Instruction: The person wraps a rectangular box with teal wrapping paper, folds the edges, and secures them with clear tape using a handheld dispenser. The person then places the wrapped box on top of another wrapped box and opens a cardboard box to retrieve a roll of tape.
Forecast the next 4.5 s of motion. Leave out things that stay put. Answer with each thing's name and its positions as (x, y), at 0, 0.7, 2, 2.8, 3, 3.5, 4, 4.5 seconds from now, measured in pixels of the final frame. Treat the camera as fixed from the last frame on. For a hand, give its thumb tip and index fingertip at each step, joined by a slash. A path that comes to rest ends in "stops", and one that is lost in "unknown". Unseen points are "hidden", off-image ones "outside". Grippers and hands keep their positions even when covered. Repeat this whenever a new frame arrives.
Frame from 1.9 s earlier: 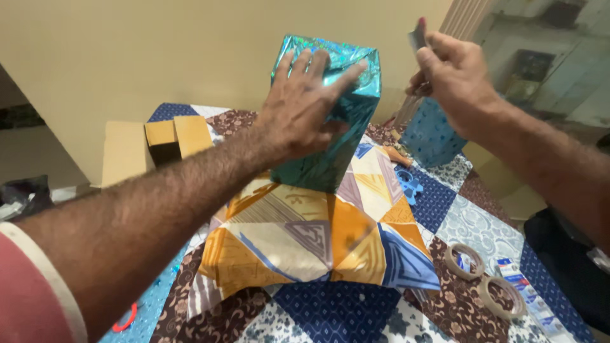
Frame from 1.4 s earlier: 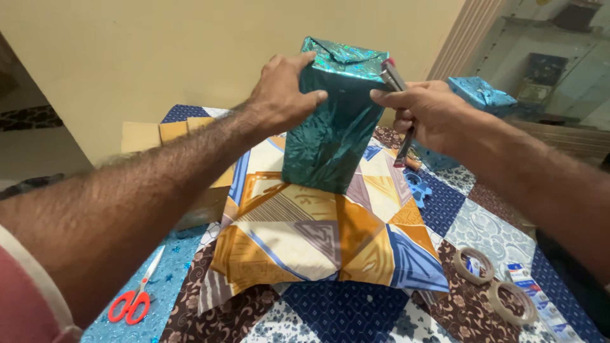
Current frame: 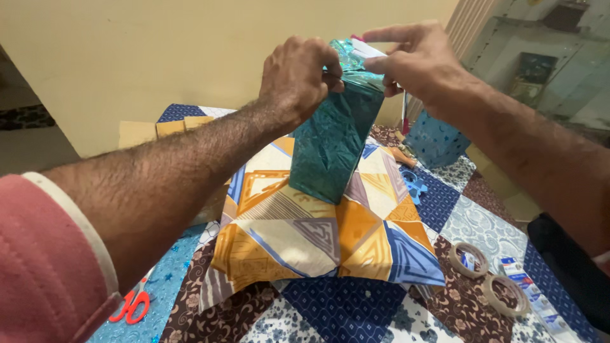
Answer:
teal foil-wrapped box: (335, 126) (335, 127) (338, 122) (348, 124) (344, 131) stops
metal stapler with pink tips: (396, 76) (368, 64) (410, 76) (429, 100) (430, 101) (417, 97) (419, 98) (422, 108)
left hand: (333, 81)/(337, 80) (334, 78)/(341, 70) (327, 83)/(336, 88) (352, 105)/(361, 79) (364, 104)/(376, 68) (364, 104)/(372, 81) (367, 100)/(368, 84) (363, 103)/(362, 91)
right hand: (368, 62)/(366, 36) (358, 64)/(344, 47) (392, 56)/(385, 34) (418, 88)/(405, 67) (422, 90)/(408, 67) (407, 88)/(394, 60) (405, 86)/(386, 66) (397, 94)/(374, 72)

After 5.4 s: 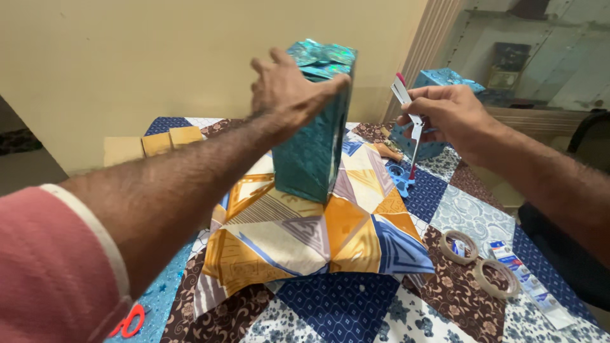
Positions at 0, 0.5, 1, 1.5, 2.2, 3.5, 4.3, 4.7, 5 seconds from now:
teal foil-wrapped box: (313, 124) (318, 146) (326, 152) (333, 170) (335, 171) (318, 166) (314, 168) (317, 166) (329, 128)
metal stapler with pink tips: (414, 119) (403, 121) (388, 151) (398, 167) (396, 216) (406, 208) (382, 205) (388, 213) (392, 220)
left hand: (341, 80)/(272, 51) (267, 78)/(268, 108) (266, 84)/(260, 106) (319, 150)/(298, 165) (318, 183)/(309, 190) (284, 181)/(278, 185) (276, 168)/(269, 194) (284, 173)/(277, 201) (325, 152)/(317, 179)
right hand: (409, 104)/(401, 102) (374, 130)/(383, 124) (351, 167)/(362, 155) (365, 165)/(390, 173) (370, 188)/(368, 205) (406, 198)/(394, 205) (378, 185)/(380, 191) (350, 184)/(338, 206) (387, 139)/(369, 158)

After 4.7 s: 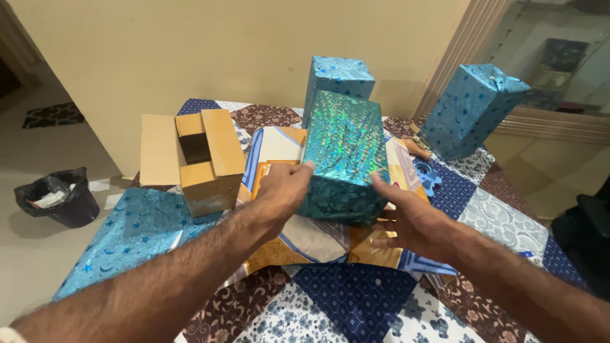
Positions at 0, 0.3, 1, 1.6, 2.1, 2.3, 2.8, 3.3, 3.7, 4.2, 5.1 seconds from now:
teal foil-wrapped box: (343, 157) (358, 120) (385, 108) (384, 98) (370, 50) (367, 39) (350, 55) (355, 57) (353, 57) (355, 46) (350, 44)
left hand: (310, 161)/(301, 188) (356, 143)/(343, 170) (297, 49)/(292, 91) (322, 65)/(314, 91) (313, 5)/(333, 31) (311, 0)/(321, 30) (303, 17)/(306, 42) (302, 23)/(300, 45) (303, 24)/(298, 45) (302, 41)/(291, 54) (306, 84)/(302, 88)
right hand: (376, 178)/(361, 200) (419, 135)/(397, 154) (494, 79)/(458, 109) (496, 49)/(442, 87) (440, 18)/(414, 37) outside/(417, 16) (405, 17)/(393, 32) (408, 19)/(391, 34) (401, 22)/(388, 39) (432, 21)/(428, 49) (431, 69)/(421, 81)

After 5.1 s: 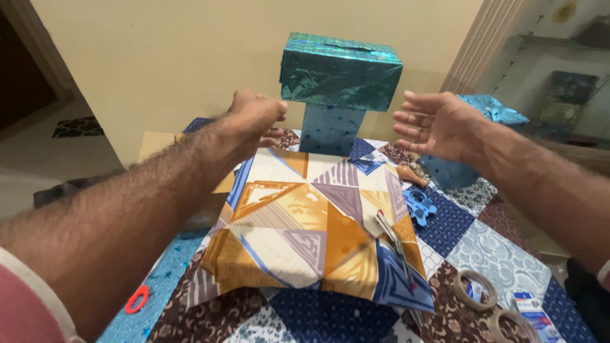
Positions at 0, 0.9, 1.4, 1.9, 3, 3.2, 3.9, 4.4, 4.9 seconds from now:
brown cardboard box: (186, 171) (186, 171) (174, 167) (175, 165) (105, 172) (147, 162) (275, 172) (297, 183) (310, 181)
left hand: (284, 107)/(282, 111) (226, 189)/(227, 193) (204, 194)/(189, 176) (180, 220)/(188, 169) (199, 132)/(194, 101) (240, 148)/(240, 124) (340, 199)/(341, 182) (289, 213)/(293, 191) (313, 204)/(315, 198)
right hand: (408, 96)/(402, 107) (332, 155)/(329, 159) (231, 160)/(235, 168) (224, 182)/(238, 187) (190, 197)/(238, 172) (196, 194)/(232, 169) (334, 220)/(334, 213) (351, 232)/(359, 215) (397, 209)/(411, 195)

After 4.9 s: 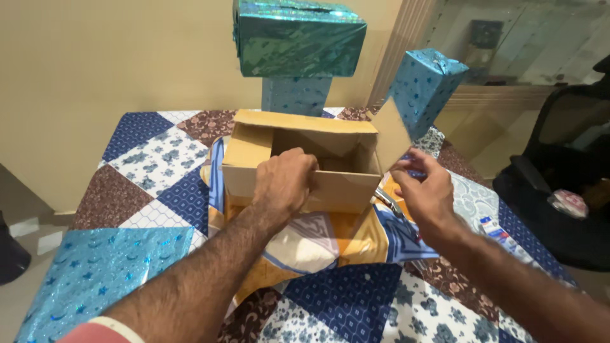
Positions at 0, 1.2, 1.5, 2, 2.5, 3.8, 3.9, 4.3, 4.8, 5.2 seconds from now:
brown cardboard box: (310, 162) (323, 160) (326, 160) (327, 159) (326, 157) (314, 158) (314, 157) (316, 152) (310, 149) (306, 151)
left hand: (312, 185)/(313, 178) (329, 191)/(314, 176) (340, 169)/(329, 156) (305, 162)/(297, 159) (283, 147)/(291, 143) (247, 169)/(242, 146) (249, 167)/(242, 149) (274, 147)/(255, 81) (249, 161)/(252, 96) (246, 160)/(247, 99)
right hand: (394, 171)/(401, 154) (385, 153)/(379, 159) (388, 154)/(380, 159) (388, 155)/(382, 159) (387, 154)/(385, 162) (387, 154)/(390, 162) (388, 155)/(389, 158) (386, 160)/(383, 160) (371, 127)/(362, 107) (344, 144)/(347, 101)

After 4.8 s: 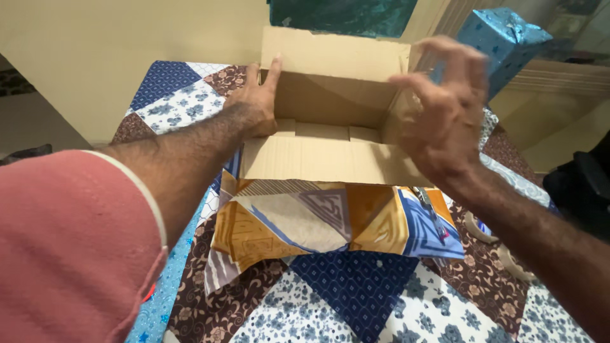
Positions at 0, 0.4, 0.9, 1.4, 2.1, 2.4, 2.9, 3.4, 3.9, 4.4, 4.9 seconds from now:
left hand: (266, 129)/(277, 55) (263, 127)/(271, 59) (270, 114)/(270, 65) (270, 105)/(270, 72) (279, 100)/(262, 56) (297, 135)/(291, 119) (256, 156)/(271, 144) (275, 182)/(284, 175) (283, 175)/(283, 166) (250, 120)/(241, 125) (260, 125)/(246, 132)
right hand: (408, 105)/(401, 79) (374, 122)/(384, 72) (398, 107)/(389, 52) (367, 84)/(368, 82) (369, 99)/(377, 59) (393, 97)/(394, 77) (386, 159)/(381, 150) (396, 180)/(390, 177) (396, 178)/(388, 164) (418, 129)/(423, 127) (414, 128)/(419, 128)

